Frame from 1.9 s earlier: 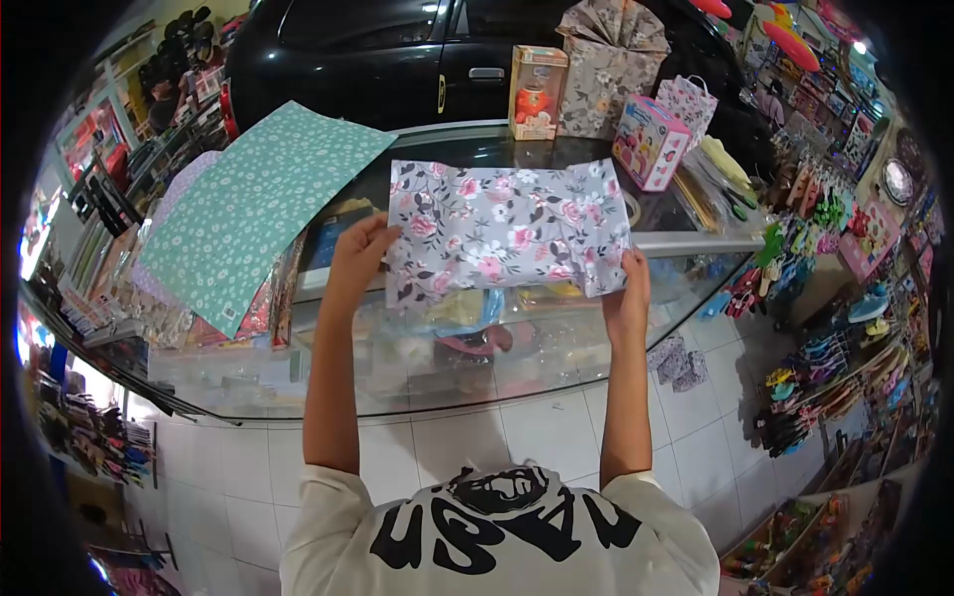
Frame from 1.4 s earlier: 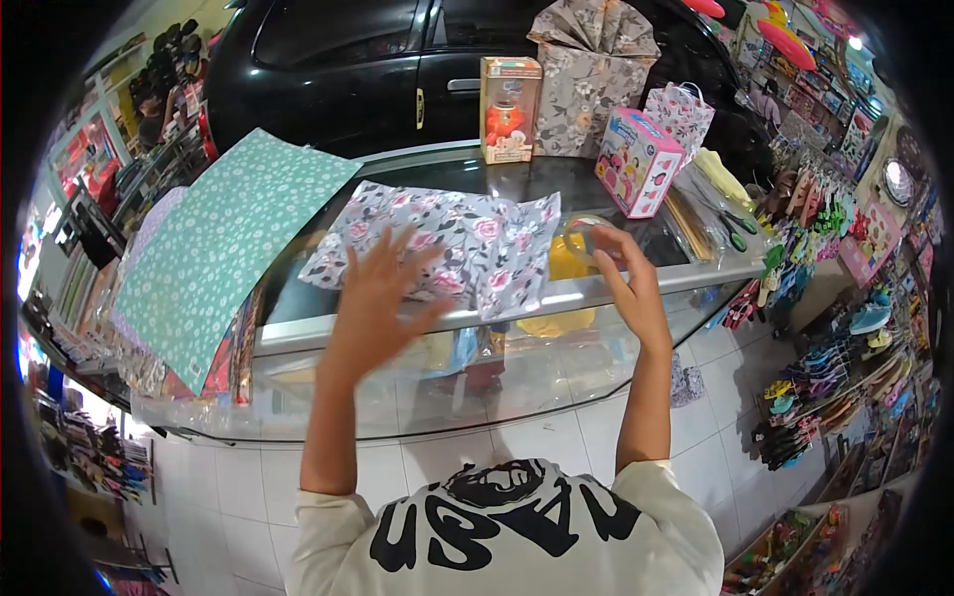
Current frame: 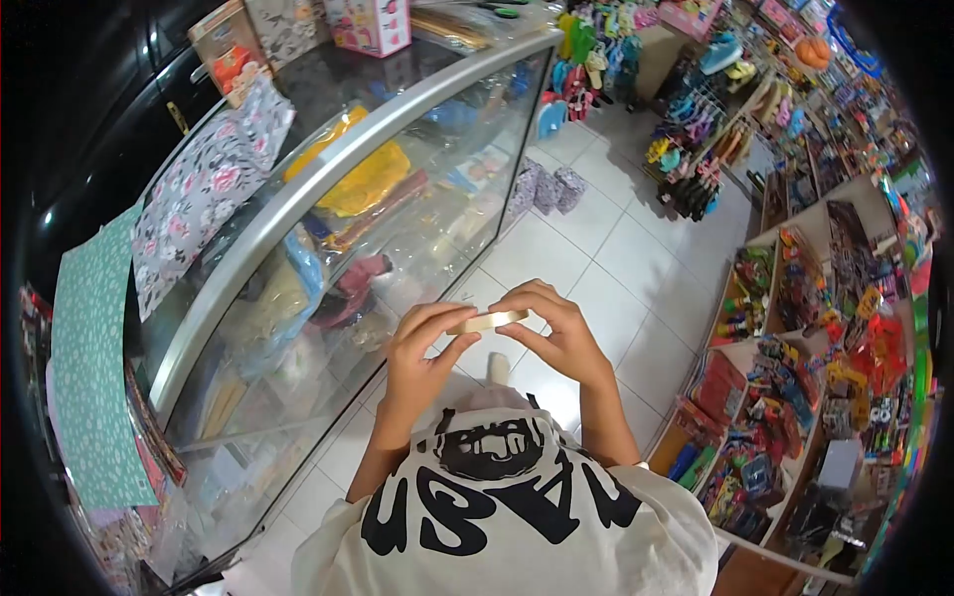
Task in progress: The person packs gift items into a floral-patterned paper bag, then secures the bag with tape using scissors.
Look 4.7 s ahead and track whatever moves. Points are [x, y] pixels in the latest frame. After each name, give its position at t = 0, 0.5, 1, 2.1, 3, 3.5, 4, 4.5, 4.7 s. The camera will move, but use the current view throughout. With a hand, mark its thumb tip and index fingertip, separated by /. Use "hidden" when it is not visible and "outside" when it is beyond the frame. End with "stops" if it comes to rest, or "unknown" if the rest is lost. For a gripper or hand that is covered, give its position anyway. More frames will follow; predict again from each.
roll of clear tape: [487, 320] [598, 334] [643, 355] [565, 259] [362, 72] [314, 57] [333, 41] [334, 34] [327, 31]
left hand: [476, 338]/[465, 305] [591, 353]/[590, 319] [645, 359]/[653, 337] [542, 321]/[549, 320] outside outside outside outside outside
right hand: [500, 334]/[496, 312] [601, 307]/[589, 294] [637, 327]/[629, 321] [583, 259]/[582, 254] [391, 63]/[391, 50] [508, 18]/[510, 7] [518, 13]/outside [521, 16]/outside [528, 26]/outside

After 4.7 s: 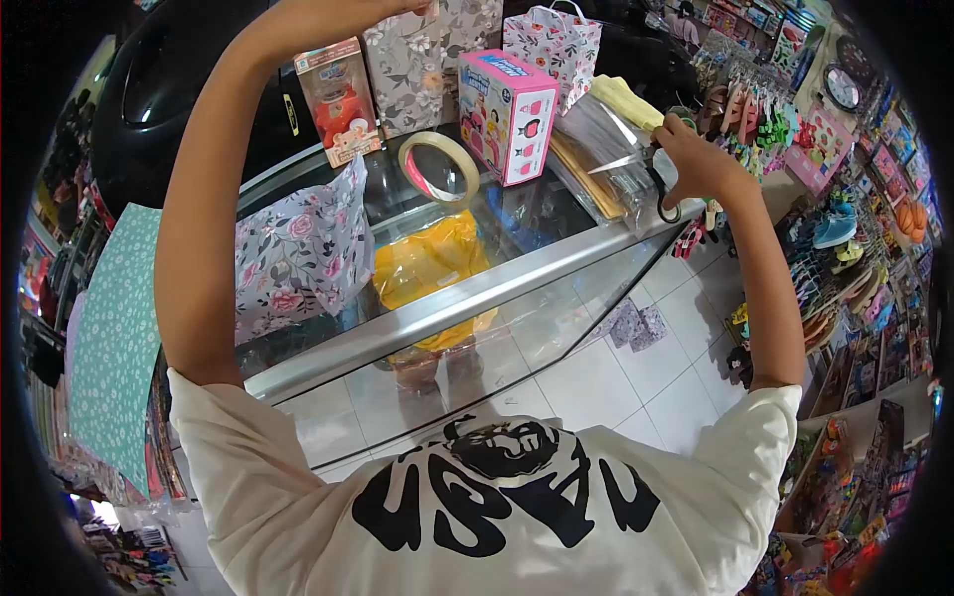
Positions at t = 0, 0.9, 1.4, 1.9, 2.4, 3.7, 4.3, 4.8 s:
roll of clear tape: [438, 168] [435, 181] [421, 186] [418, 204] [421, 199] [437, 208] [444, 201] [452, 201]
black and green scissors: [647, 161] [643, 162] [638, 147] [523, 169] [541, 202] [558, 180] [510, 147] [521, 144]
left hand: outside/[424, 1] [411, 31]/[410, 26] [420, 37]/[415, 39] [405, 43]/[402, 45] [399, 35]/[394, 39] [422, 46]/[416, 51] [441, 45]/[435, 48] [418, 18]/[414, 23]
right hand: [676, 207]/[655, 136] [678, 190]/[648, 151] [677, 178]/[636, 125] [583, 186]/[543, 149] [592, 225]/[551, 185] [617, 208]/[579, 165] [572, 165]/[528, 130] [582, 161]/[542, 126]

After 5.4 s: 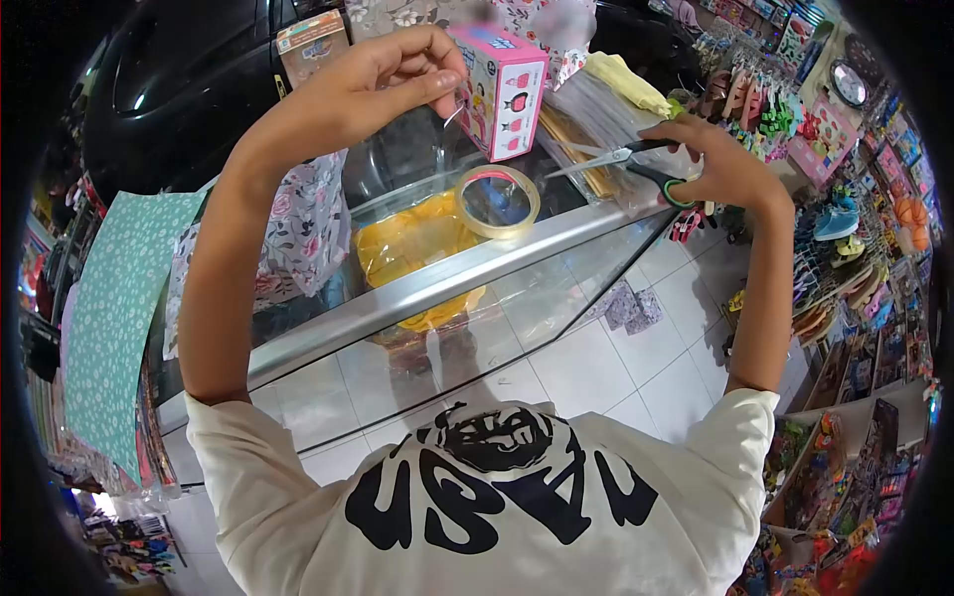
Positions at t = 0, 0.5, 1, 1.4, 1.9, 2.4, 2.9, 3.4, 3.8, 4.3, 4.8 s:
grey floral paper bag: [286, 235] [286, 235] [286, 235] [275, 244] [265, 223] outside [530, 589] [551, 580] [542, 581] [301, 434] [248, 221]
black and green scissors: [626, 158] [637, 124] stops
strip of clear tape: [452, 119] [408, 125] [334, 165] [385, 177] [519, 245] hidden [632, 509] [664, 493] [658, 487] [585, 412] [467, 288]
left hand: [452, 85]/[459, 85] [403, 119]/[401, 91] [323, 176]/[305, 145] [333, 163]/[336, 134] [299, 114]/[292, 91] unknown
right hand: [673, 186]/[647, 131] [664, 134]/[656, 117] [338, 202]/[351, 150] [395, 216]/[388, 187] [344, 273]/[430, 146] unknown

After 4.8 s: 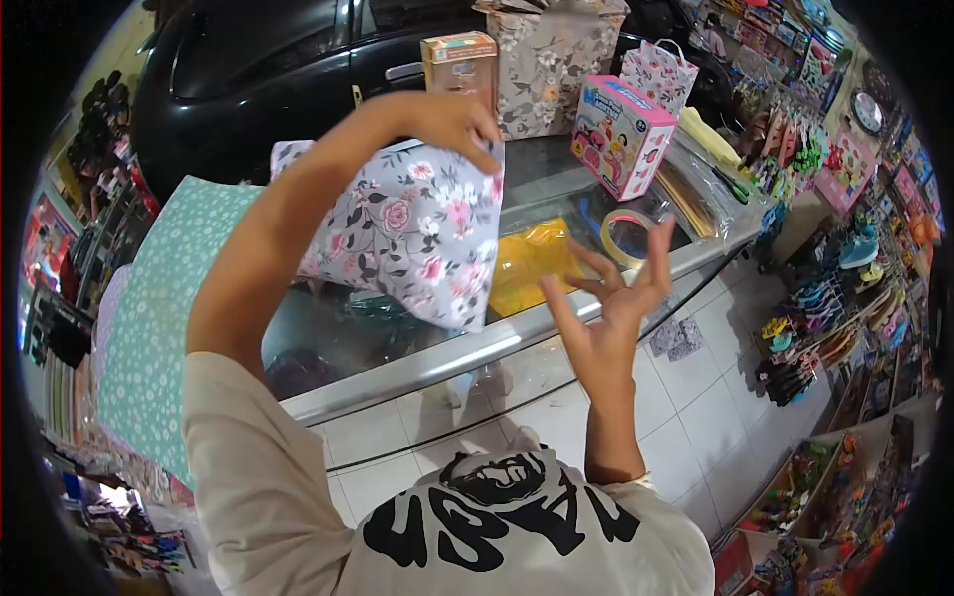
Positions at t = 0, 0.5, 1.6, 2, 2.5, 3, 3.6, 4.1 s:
strip of clear tape: [647, 304] [552, 195] [518, 240] [492, 302] [497, 280] [481, 290] [486, 292] [463, 296]
left hand: [491, 173]/[486, 161] [491, 263]/[487, 225] [438, 330]/[447, 308] [453, 347]/[405, 304] [457, 344]/[421, 302] [461, 326]/[431, 287] [467, 322]/[449, 299] [434, 320]/[411, 282]
right hand: [544, 283]/[646, 224] [581, 237]/[573, 203] [541, 257]/[539, 207] [533, 312]/[533, 254] [507, 301]/[523, 246] [505, 279]/[523, 236] [519, 247]/[514, 217] [504, 253]/[490, 244]

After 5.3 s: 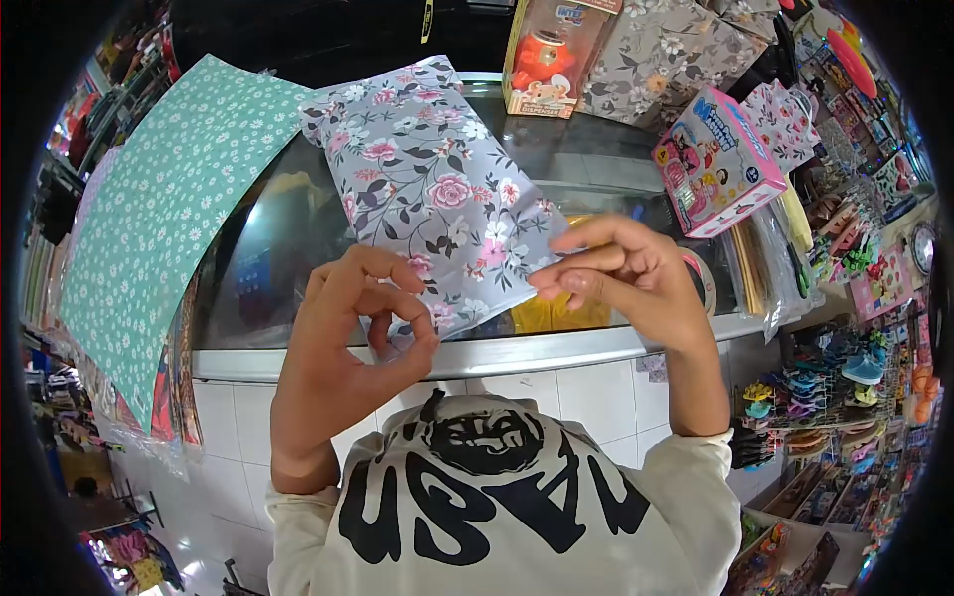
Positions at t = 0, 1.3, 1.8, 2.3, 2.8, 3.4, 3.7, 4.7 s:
left hand: [422, 346]/[417, 292] [428, 324]/[429, 250] [434, 325]/[434, 245] [428, 325]/[430, 238] [426, 322]/[429, 247] [414, 350]/[405, 294] [395, 318]/[380, 287] [419, 332]/[424, 316]
right hand: [568, 278]/[553, 242] [545, 274]/[565, 254] [541, 280]/[551, 251] [540, 281]/[551, 252] [537, 280]/[546, 249] [571, 275]/[556, 253] [566, 267]/[557, 238] [544, 297]/[538, 274]

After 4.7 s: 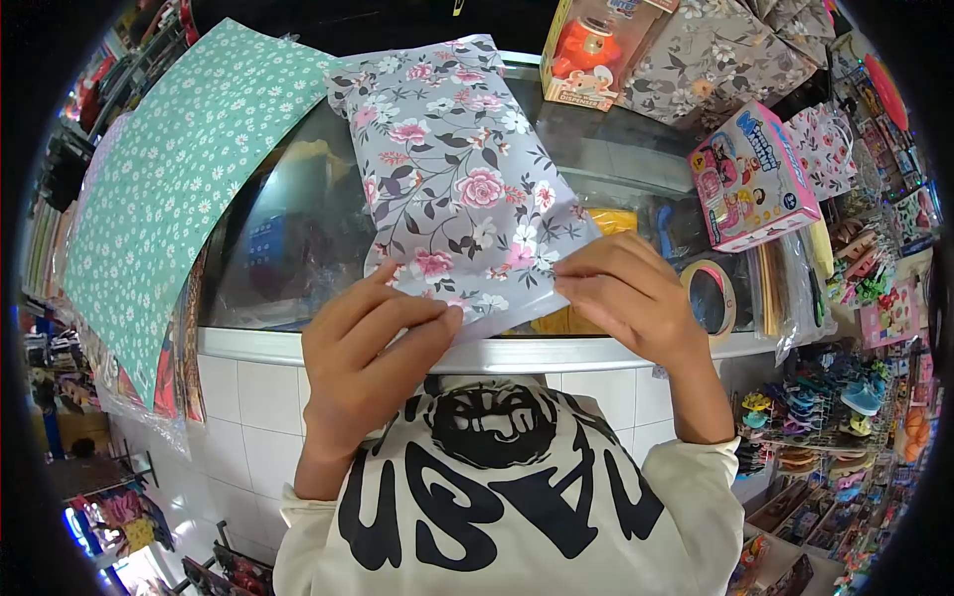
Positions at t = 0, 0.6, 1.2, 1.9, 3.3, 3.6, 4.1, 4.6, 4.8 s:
left hand: [441, 332]/[449, 318] [439, 355]/[452, 332] [449, 359]/[465, 344] [450, 347]/[451, 350] [467, 344]/[464, 342] [471, 342]/[470, 336] [478, 338]/[467, 351] [479, 342]/[479, 336] [479, 341]/[478, 335]
right hand: [573, 305]/[571, 283] [579, 331]/[567, 306] [589, 331]/[571, 305] [592, 340]/[578, 314] [586, 340]/[573, 310] [583, 341]/[573, 310] [586, 340]/[576, 309] stops

